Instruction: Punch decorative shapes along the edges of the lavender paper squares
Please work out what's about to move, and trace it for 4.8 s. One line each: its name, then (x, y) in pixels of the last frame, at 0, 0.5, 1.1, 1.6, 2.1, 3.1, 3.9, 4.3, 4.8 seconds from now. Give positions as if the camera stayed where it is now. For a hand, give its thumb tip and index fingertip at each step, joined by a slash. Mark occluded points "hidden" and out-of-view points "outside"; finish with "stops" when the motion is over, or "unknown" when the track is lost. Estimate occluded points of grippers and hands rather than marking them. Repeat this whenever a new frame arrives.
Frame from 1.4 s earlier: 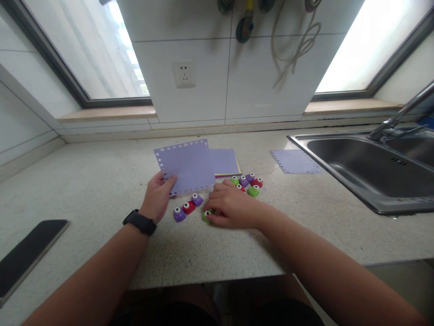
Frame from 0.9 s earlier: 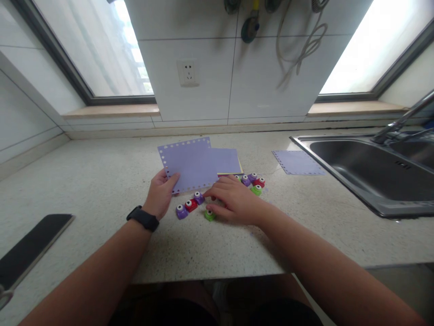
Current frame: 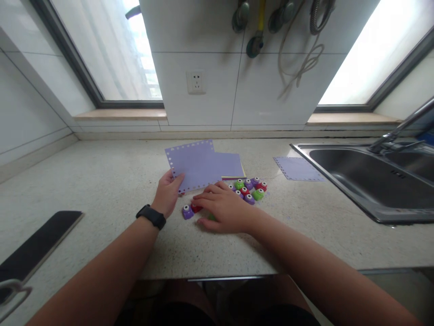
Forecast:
lavender paper square with punched edges: (193, 166) (194, 166) (195, 166) (196, 168) (203, 177) stops
red craft punch: (196, 207) (201, 217) (201, 218) (228, 177) (237, 165) (231, 175) stops
left hand: (186, 173)/(186, 169) (186, 174)/(187, 169) (187, 175)/(187, 169) (188, 175)/(188, 169) (191, 180)/(192, 174) stops
right hand: (198, 223)/(194, 208) (202, 221)/(200, 215) (202, 221)/(200, 216) (225, 183)/(229, 174) (242, 164)/(243, 163) (228, 178)/(229, 170) stops

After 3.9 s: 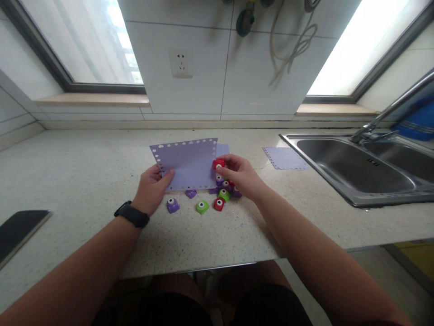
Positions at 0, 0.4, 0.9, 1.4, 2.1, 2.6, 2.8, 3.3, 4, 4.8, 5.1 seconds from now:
lavender paper square with punched edges: (187, 165) (189, 166) (189, 167) (189, 167) (189, 168) (190, 168) (190, 168) (191, 171) (192, 173) (188, 166) (189, 166)
red craft punch: (219, 165) (217, 167) (217, 166) (218, 168) (219, 168) (218, 169) (219, 170) (221, 173) (223, 175) (225, 164) (227, 160)
left hand: (177, 170)/(176, 164) (178, 171)/(177, 165) (178, 172)/(178, 166) (179, 172)/(178, 168) (178, 172)/(178, 167) (179, 172)/(178, 167) (179, 172)/(178, 167) (180, 175)/(180, 170) (181, 177)/(181, 171) (179, 172)/(178, 167) (179, 172)/(178, 166)
right hand: (215, 169)/(216, 162) (213, 171)/(214, 163) (214, 170)/(216, 162) (214, 172)/(216, 164) (214, 173)/(215, 166) (213, 175)/(216, 168) (213, 176)/(217, 169) (214, 178)/(222, 172) (215, 181)/(226, 174) (220, 167)/(223, 163) (224, 160)/(224, 160)

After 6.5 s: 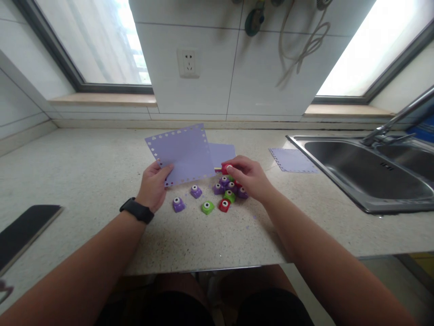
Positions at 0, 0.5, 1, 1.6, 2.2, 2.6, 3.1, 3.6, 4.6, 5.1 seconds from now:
red craft punch: (227, 169) (213, 194) (216, 193) hidden hidden hidden (216, 194) stops
purple craft punch: (178, 205) (178, 205) (178, 205) (178, 205) (178, 206) (180, 216) (224, 151) (229, 151) (227, 155) (227, 161)
right hand: (225, 168)/(222, 168) (212, 193)/(213, 196) (213, 194)/(213, 194) (208, 210)/(207, 208) (181, 212)/(181, 203) (182, 218)/(182, 214) (227, 144)/(233, 149) (233, 149)/(235, 150) (228, 153)/(229, 150) (221, 165)/(224, 156)

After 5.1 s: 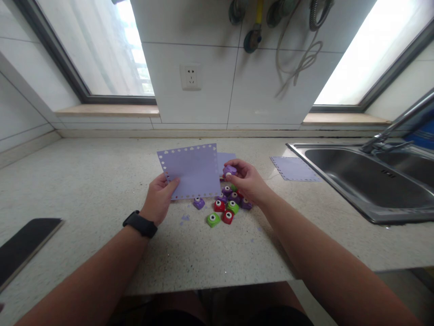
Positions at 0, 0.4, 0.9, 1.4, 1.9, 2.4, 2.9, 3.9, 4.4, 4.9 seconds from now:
purple craft punch: (230, 172) (233, 172) (230, 170) (230, 169) (227, 168) (224, 173) (222, 179) stops
right hand: (224, 176)/(226, 167) (226, 177)/(228, 168) (226, 175)/(229, 165) (230, 173)/(229, 166) (229, 168)/(226, 165) (223, 174)/(222, 168) (218, 183)/(218, 175) (218, 184)/(218, 178) stops

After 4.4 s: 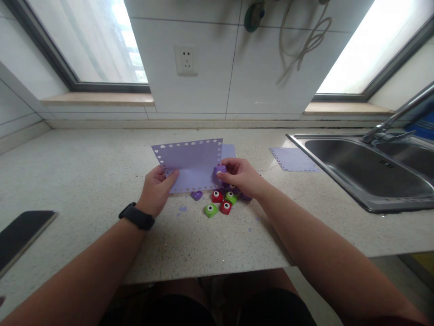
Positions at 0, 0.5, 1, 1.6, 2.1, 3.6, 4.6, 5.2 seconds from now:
lavender paper square with punched edges: (191, 166) (192, 166) (192, 169) (194, 170) (193, 172) (184, 158) (175, 151) (170, 149)
purple craft punch: (220, 171) (223, 170) (224, 170) (228, 171) (234, 171) (228, 158) (211, 179) (210, 181)
left hand: (180, 170)/(179, 164) (181, 172)/(181, 166) (182, 173)/(181, 166) (183, 174)/(183, 167) (185, 178)/(185, 172) (176, 167)/(175, 161) (174, 165)/(171, 158) (170, 163)/(168, 158)
right hand: (215, 175)/(216, 171) (216, 174)/(217, 171) (216, 174)/(217, 171) (218, 177)/(223, 172) (220, 180)/(227, 173) (223, 160)/(223, 157) (208, 181)/(208, 180) (203, 179)/(204, 177)

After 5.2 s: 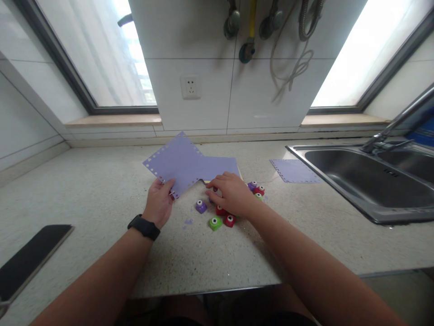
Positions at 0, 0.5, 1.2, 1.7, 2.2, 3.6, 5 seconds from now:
lavender paper square with punched edges: (176, 165) (178, 165) (181, 167) (187, 170) (190, 171) stops
purple craft punch: (201, 206) (201, 206) (212, 185) (226, 170) (230, 166) (227, 177) (225, 180)
left hand: (177, 178)/(174, 173) (178, 179)/(175, 172) (180, 179)/(176, 174) (183, 182)/(181, 177) (184, 183)/(181, 179) (186, 186)/(183, 182) (184, 185)/(182, 178)
right hand: (207, 192)/(208, 190) (198, 217)/(207, 201) (216, 192)/(211, 185) (222, 178)/(227, 167) (232, 166)/(232, 163) (223, 175)/(224, 173) (221, 183)/(223, 176)

